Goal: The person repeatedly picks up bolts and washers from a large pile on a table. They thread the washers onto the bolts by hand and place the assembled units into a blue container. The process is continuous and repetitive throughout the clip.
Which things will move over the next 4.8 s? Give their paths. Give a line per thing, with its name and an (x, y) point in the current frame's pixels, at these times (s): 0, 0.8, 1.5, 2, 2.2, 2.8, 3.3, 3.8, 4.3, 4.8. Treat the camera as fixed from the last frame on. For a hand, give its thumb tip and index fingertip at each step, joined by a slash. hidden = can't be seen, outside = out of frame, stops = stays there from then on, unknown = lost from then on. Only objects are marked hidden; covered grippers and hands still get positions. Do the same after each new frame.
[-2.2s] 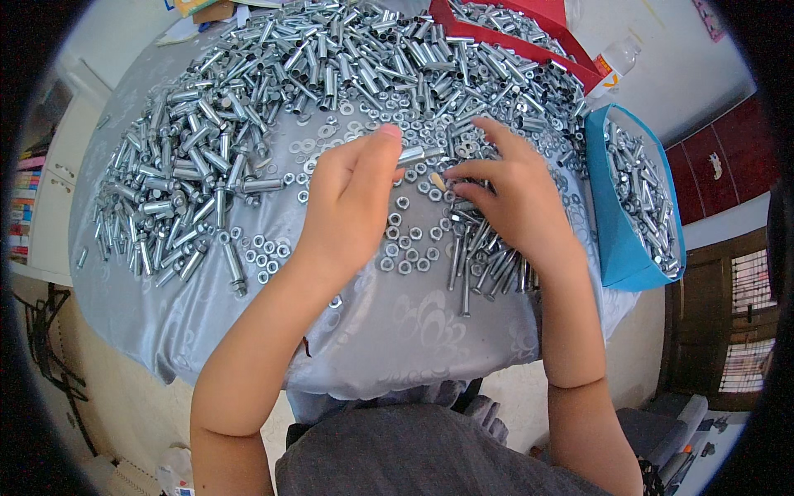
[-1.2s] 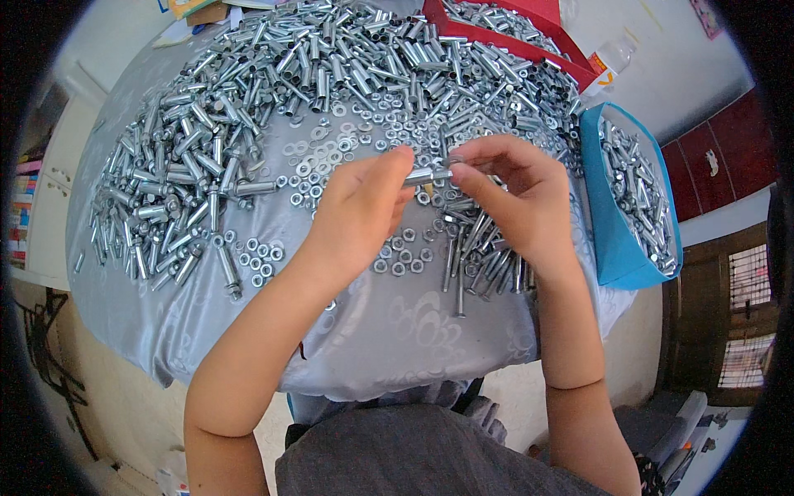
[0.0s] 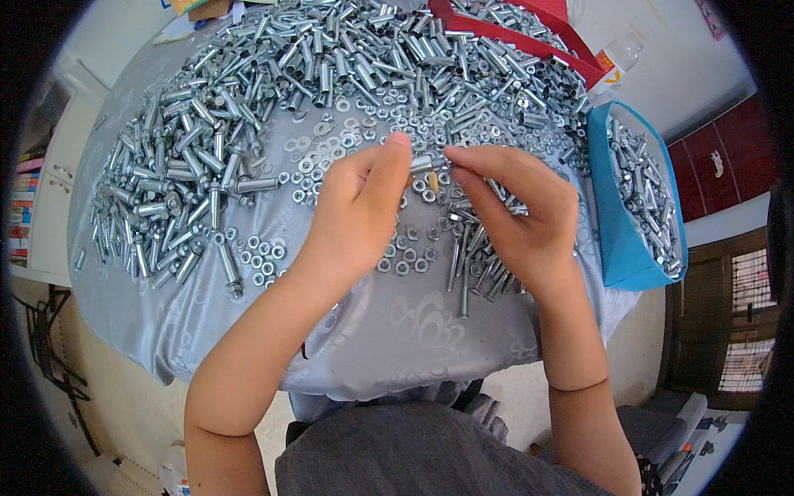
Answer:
steel sleeve anchor bolt: (421, 162) (423, 169) (397, 166) (376, 150) (384, 154) (416, 180) (426, 195) (438, 196) stops
small steel washer: (447, 159) (446, 163) (418, 163) (393, 143) (402, 147) (438, 175) (448, 192) (458, 196) (452, 195) (453, 192)
steel hex nut: hidden hidden hidden (435, 231) (444, 193) (461, 172) (466, 188) (474, 193) (464, 192) (463, 191)
left hand: (401, 137)/(393, 196) (414, 140)/(393, 193) (399, 142)/(371, 195) (371, 129)/(353, 182) (379, 134)/(357, 187) (413, 155)/(375, 201) (427, 158)/(387, 215) (427, 160)/(408, 218) (424, 163)/(398, 208) (427, 161)/(403, 210)
right hand: (469, 176)/(461, 151) (478, 182)/(473, 163) (458, 229)/(453, 155) (455, 241)/(447, 222) (461, 209)/(461, 187) (465, 195)/(470, 160) (465, 212)/(466, 168) (460, 217)/(475, 196) (462, 220)/(466, 176) (463, 221)/(471, 180)

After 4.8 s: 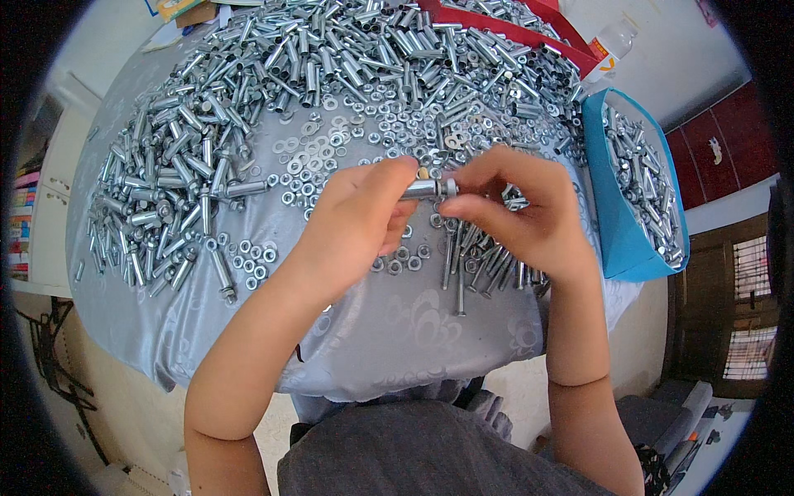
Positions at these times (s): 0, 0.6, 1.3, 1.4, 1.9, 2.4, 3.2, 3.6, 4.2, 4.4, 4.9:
steel sleeve anchor bolt: (421, 188) (431, 197) (440, 177) (445, 182) (461, 192) (434, 183) hidden hidden hidden hidden hidden
small steel washer: (439, 188) (448, 197) (452, 177) (456, 181) hidden hidden hidden hidden hidden hidden hidden
steel hex nut: (450, 187) (457, 197) (461, 177) (465, 182) (477, 190) hidden hidden hidden hidden hidden hidden
steel sleeve tube: hidden hidden hidden hidden hidden hidden hidden hidden hidden (501, 252) (410, 194)
left hand: (411, 158)/(389, 209) (423, 168)/(422, 220) (427, 157)/(421, 211) (428, 158)/(424, 215) (447, 188)/(427, 234) (439, 185)/(412, 189) (416, 154)/(405, 161) (454, 267)/(434, 236) (482, 266)/(511, 240) (476, 272)/(490, 257) (435, 192)/(410, 180)
right hand: (452, 218)/(458, 175) (448, 229)/(455, 185) (451, 193)/(460, 194) (451, 198)/(464, 201) (457, 206)/(467, 227) (470, 159)/(476, 207) (578, 99)/(574, 137) (605, 97)/(597, 129) (578, 96)/(565, 123) (527, 127)/(528, 144) (488, 176)/(490, 157)

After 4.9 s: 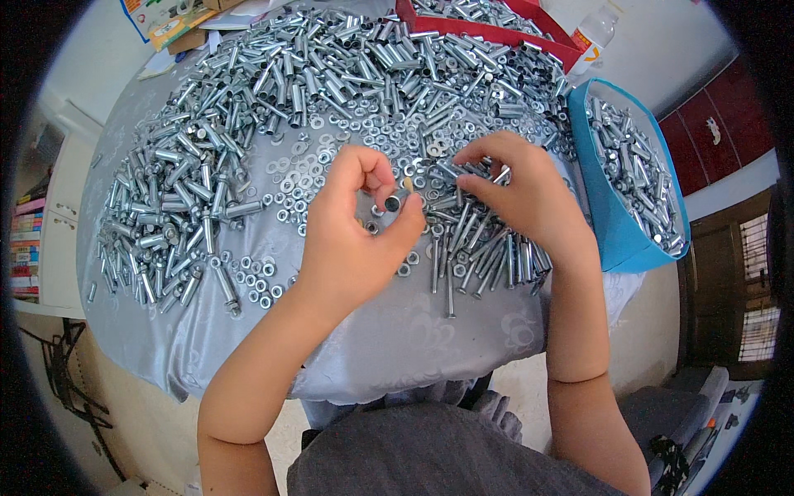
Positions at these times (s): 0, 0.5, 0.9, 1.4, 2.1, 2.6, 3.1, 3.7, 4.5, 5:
steel sleeve tube: (392, 205) (400, 168) (387, 157) (394, 159) (416, 194) (409, 197) (310, 143) (316, 146) (326, 150) (366, 165)
long steel bolt: hidden (493, 128) (417, 173) (421, 175) (450, 179) (425, 193) (331, 131) (340, 133) (350, 139) (390, 161)
left hand: (416, 200)/(390, 191) (418, 187)/(408, 165) (395, 165)/(393, 144) (406, 177)/(400, 145) (424, 202)/(423, 178) (412, 193)/(404, 210) (278, 131)/(286, 191) (285, 133)/(295, 190) (298, 134)/(297, 195) (334, 142)/(333, 202)
right hand: (472, 180)/(473, 161) (497, 115)/(491, 111) (436, 185)/(434, 174) (434, 186)/(429, 170) (440, 150)/(402, 164) (436, 159)/(385, 160) (433, 210)/(425, 194) (455, 242)/(434, 199) (450, 254)/(449, 238) (419, 208)/(416, 198)

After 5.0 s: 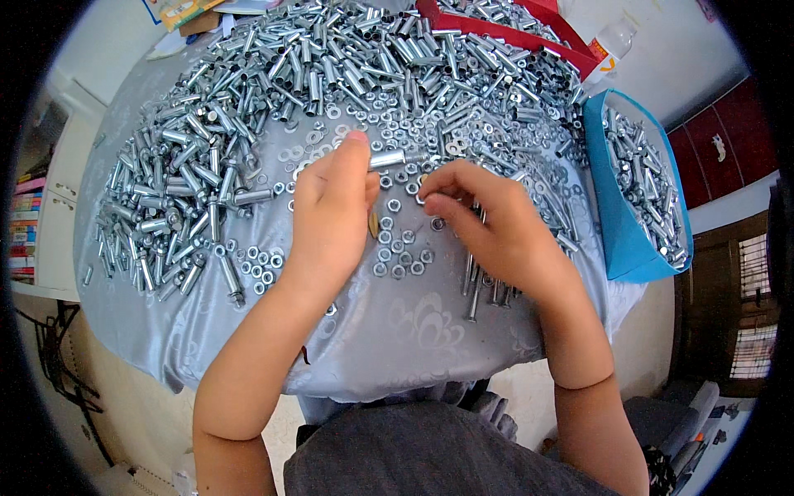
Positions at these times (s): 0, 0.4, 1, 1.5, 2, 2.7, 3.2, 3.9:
steel sleeve tube: (387, 159) (402, 175) (406, 173) (414, 176) (404, 167) (399, 164) (399, 165) (409, 172)
long steel bolt: (412, 156) (427, 175) (433, 173) (439, 176) (432, 165) (429, 162) (427, 163) (437, 170)
small steel washer: (422, 198) (442, 169) (457, 170) (448, 176) (423, 166) (420, 162) (418, 164) (428, 171)
steel lock washer: hidden hidden hidden hidden hidden (445, 194) (457, 164) (448, 175)
left hand: (355, 133)/(350, 195) (377, 143)/(374, 196) (380, 143)/(380, 195) (394, 150)/(380, 201) (383, 143)/(368, 195) (380, 139)/(363, 193) (379, 145)/(371, 191) (388, 146)/(375, 199)
right hand: (436, 206)/(434, 196) (455, 175)/(450, 163) (465, 178)/(459, 165) (455, 180)/(459, 162) (457, 189)/(458, 176) (470, 203)/(460, 191) (460, 173)/(464, 169) (453, 181)/(453, 178)

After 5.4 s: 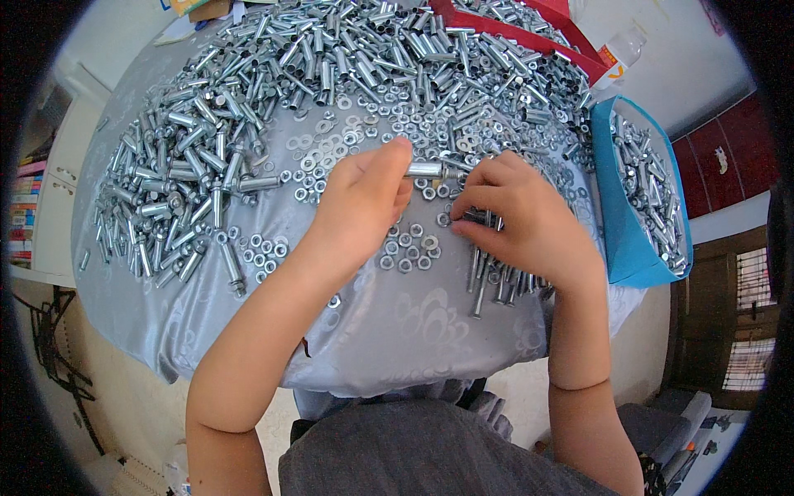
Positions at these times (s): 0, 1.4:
steel hex nut: (444, 219) (468, 177)
left hand: (408, 141)/(390, 187) (406, 140)/(402, 202)
right hand: (473, 225)/(475, 213) (462, 192)/(473, 161)

